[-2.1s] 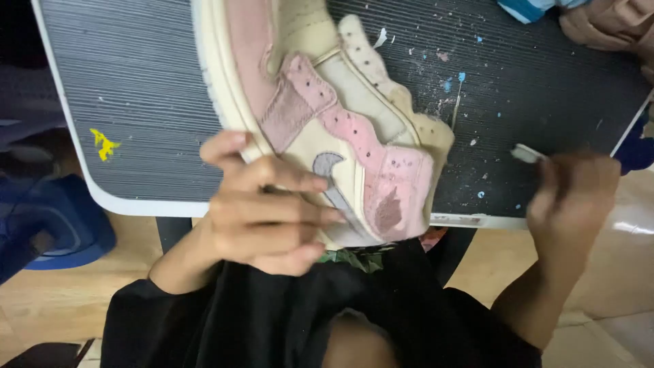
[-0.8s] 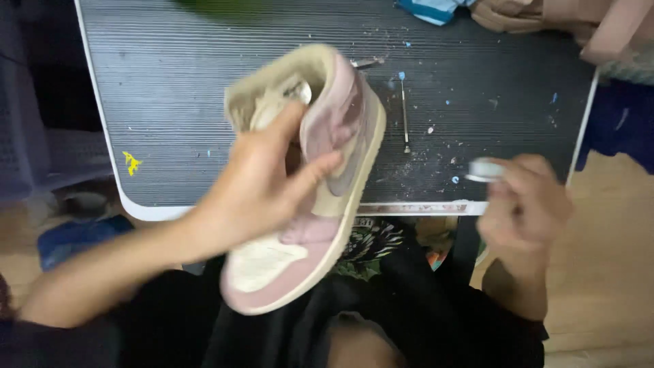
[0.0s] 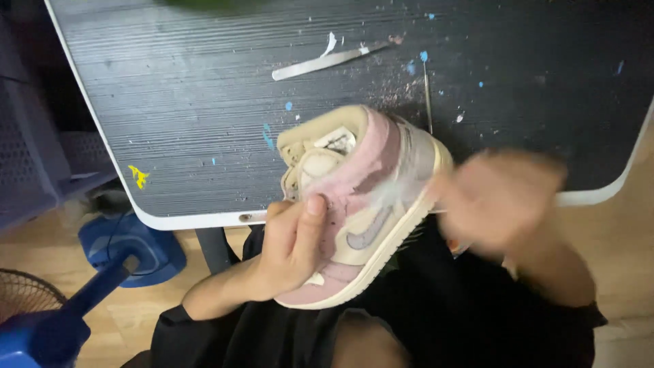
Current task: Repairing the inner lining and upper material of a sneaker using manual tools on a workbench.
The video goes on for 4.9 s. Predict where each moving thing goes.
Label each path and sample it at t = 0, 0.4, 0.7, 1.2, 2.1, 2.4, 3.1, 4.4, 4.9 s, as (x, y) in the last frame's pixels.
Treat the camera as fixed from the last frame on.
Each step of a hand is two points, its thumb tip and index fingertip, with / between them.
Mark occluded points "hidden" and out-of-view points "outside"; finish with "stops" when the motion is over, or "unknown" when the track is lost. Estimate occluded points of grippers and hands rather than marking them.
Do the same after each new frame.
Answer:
pink and cream high-top sneaker: (358, 210) (357, 211) (354, 207) (353, 208) (359, 201) (359, 205) (358, 210) (354, 204) (346, 200)
white toothbrush with green bristles: (429, 189) (408, 217) (431, 179) (415, 189) (459, 168) (468, 173) (389, 253) (415, 196) (409, 185)
left hand: (315, 205)/(317, 244) (315, 214)/(317, 246) (302, 222)/(319, 256) (287, 233)/(362, 205) (291, 224)/(361, 202) (303, 223)/(373, 181) (329, 205)/(381, 178) (330, 185)/(332, 230) (332, 177)/(369, 171)
right hand: (444, 174)/(449, 188) (397, 225)/(416, 207) (412, 194)/(444, 206) (403, 205)/(435, 187) (438, 197)/(477, 213) (451, 203)/(487, 198) (454, 209)/(476, 203) (391, 212)/(432, 186) (385, 204)/(448, 177)

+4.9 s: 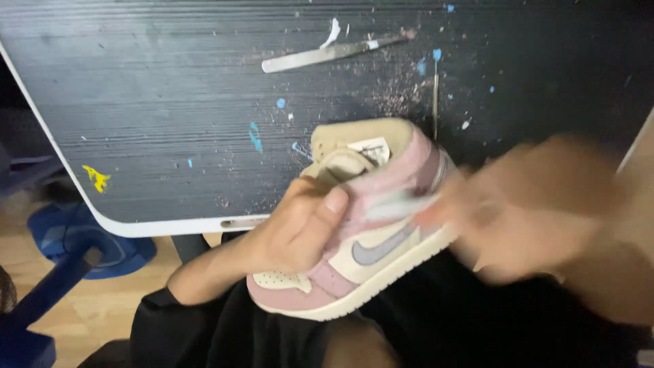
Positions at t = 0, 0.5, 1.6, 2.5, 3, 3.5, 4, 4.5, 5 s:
pink and cream high-top sneaker: (356, 223) (362, 224) (374, 214) (365, 219) (342, 209) (179, 199) (322, 240) (315, 241) (306, 256)
white toothbrush with green bristles: (424, 204) (518, 144) (546, 124) (531, 135) (534, 132) (562, 119) (573, 127) stops
thin metal scraping tool: (435, 102) (435, 102) (435, 102) (435, 102) (435, 102) (435, 102) (435, 102) (462, 95) (465, 111)
left hand: (343, 200)/(379, 186) (326, 194)/(316, 237) (404, 200)/(384, 202) (330, 160)/(315, 199) (221, 201)/(223, 225) (126, 250)/(68, 245) (268, 216)/(287, 235) (291, 194)/(288, 221) (318, 214)/(319, 225)
right hand: (396, 225)/(467, 198) (527, 145)/(565, 133) (538, 118)/(555, 124) (525, 133)/(540, 137) (534, 130)/(546, 137) (557, 119)/(573, 126) (430, 118)/(462, 115) (463, 95)/(478, 102) (471, 105)/(480, 107)

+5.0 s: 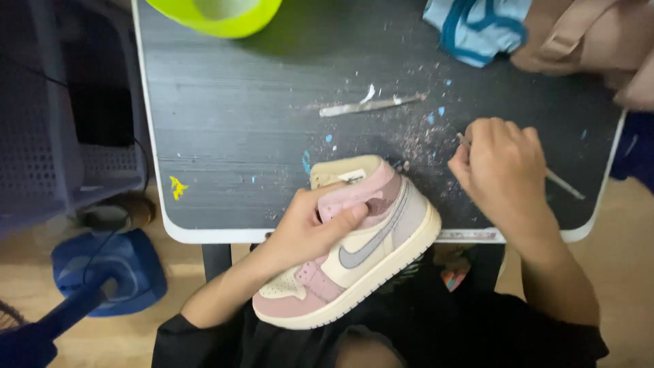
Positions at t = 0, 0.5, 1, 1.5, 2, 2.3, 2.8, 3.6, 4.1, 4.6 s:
pink and cream high-top sneaker: (349, 243) (358, 233) (345, 231) (345, 228) (354, 219) (358, 217) (359, 218) (359, 217) (357, 224) (399, 232)
thin metal scraping tool: (466, 145) (495, 208) (429, 210) (430, 211) (431, 213) (433, 205) (425, 215) (431, 213) (448, 224) (485, 301)
left hand: (362, 206)/(359, 221) (330, 189)/(318, 228) (323, 197)/(357, 192) (332, 208)/(356, 200) (387, 220)/(354, 212) (382, 212)/(357, 215) (379, 215)/(362, 217) (378, 218)/(358, 218) (353, 196)/(345, 223) (352, 185)/(344, 214)
right hand: (469, 146)/(476, 146) (494, 217)/(483, 220) (396, 205)/(418, 213) (428, 262)/(414, 222) (433, 221)/(414, 230) (424, 224)/(409, 223) (415, 225)/(405, 226) (418, 225)/(409, 229) (457, 220)/(441, 225) (483, 324)/(476, 286)

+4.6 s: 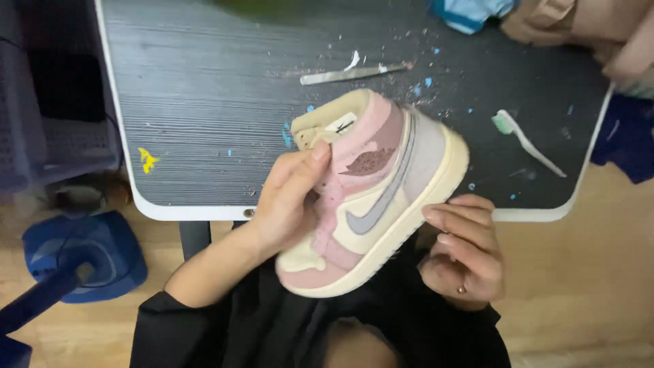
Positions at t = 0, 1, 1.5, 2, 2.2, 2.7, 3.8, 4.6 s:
pink and cream high-top sneaker: (370, 194) (339, 136) (380, 152) (395, 80) (373, 111) (389, 119) (563, 254) (412, 221)
thin metal scraping tool: (455, 256) (479, 177) (534, 87) (569, 115) (586, 128) (455, 234) hidden (505, 290)
left hand: (321, 149)/(316, 180) (228, 160)/(302, 103) (314, 211)/(389, 208) (350, 160)/(372, 104) (331, 143)/(316, 139) (305, 146)/(307, 167) (426, 266)/(462, 262) (398, 256)/(386, 258)
right hand: (454, 279)/(448, 243) (456, 173)/(446, 159) (518, 79)/(504, 44) unknown

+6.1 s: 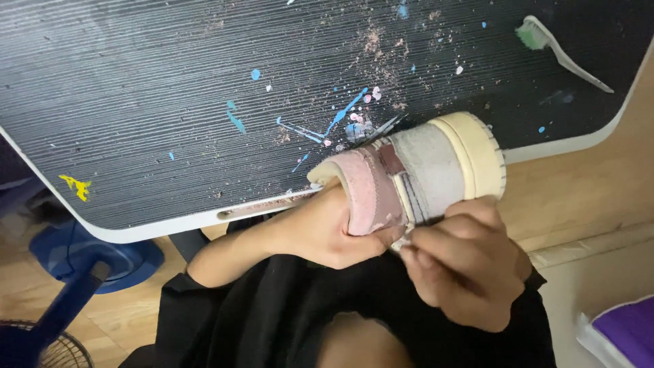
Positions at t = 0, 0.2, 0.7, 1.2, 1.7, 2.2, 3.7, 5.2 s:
thin metal scraping tool: (407, 243) (407, 238) (397, 239) (391, 239) (403, 234) (397, 241) stops
left hand: (396, 225)/(371, 232) (398, 227)/(382, 226) (384, 229)/(381, 227) (382, 227)/(386, 226) (380, 229)/(380, 229) (380, 229)/(376, 227) (378, 234)/(376, 232) (378, 230)/(383, 230)
right hand: (408, 246)/(408, 262) (411, 245)/(413, 256) (409, 247)/(403, 264) (404, 245)/(408, 265) (408, 238)/(417, 260) (408, 269)/(412, 257) (398, 264)/(413, 260) (393, 261)/(413, 263)

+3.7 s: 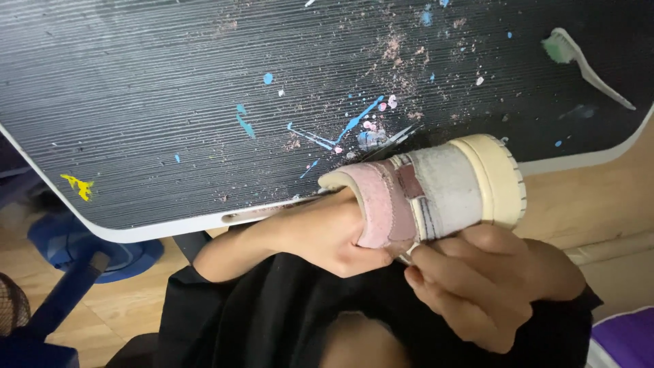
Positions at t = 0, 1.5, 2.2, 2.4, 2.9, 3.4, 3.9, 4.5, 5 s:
thin metal scraping tool: (409, 262) (408, 258) (421, 250) (423, 256) (420, 260) (420, 254) (414, 253) (407, 260) (409, 259)
right hand: (411, 281)/(426, 277) (406, 277)/(426, 281) (416, 267)/(443, 276) (417, 282)/(432, 275) (416, 291)/(423, 273) (419, 286)/(429, 272) (415, 279)/(427, 273) (407, 270)/(432, 279) (410, 282)/(421, 275)

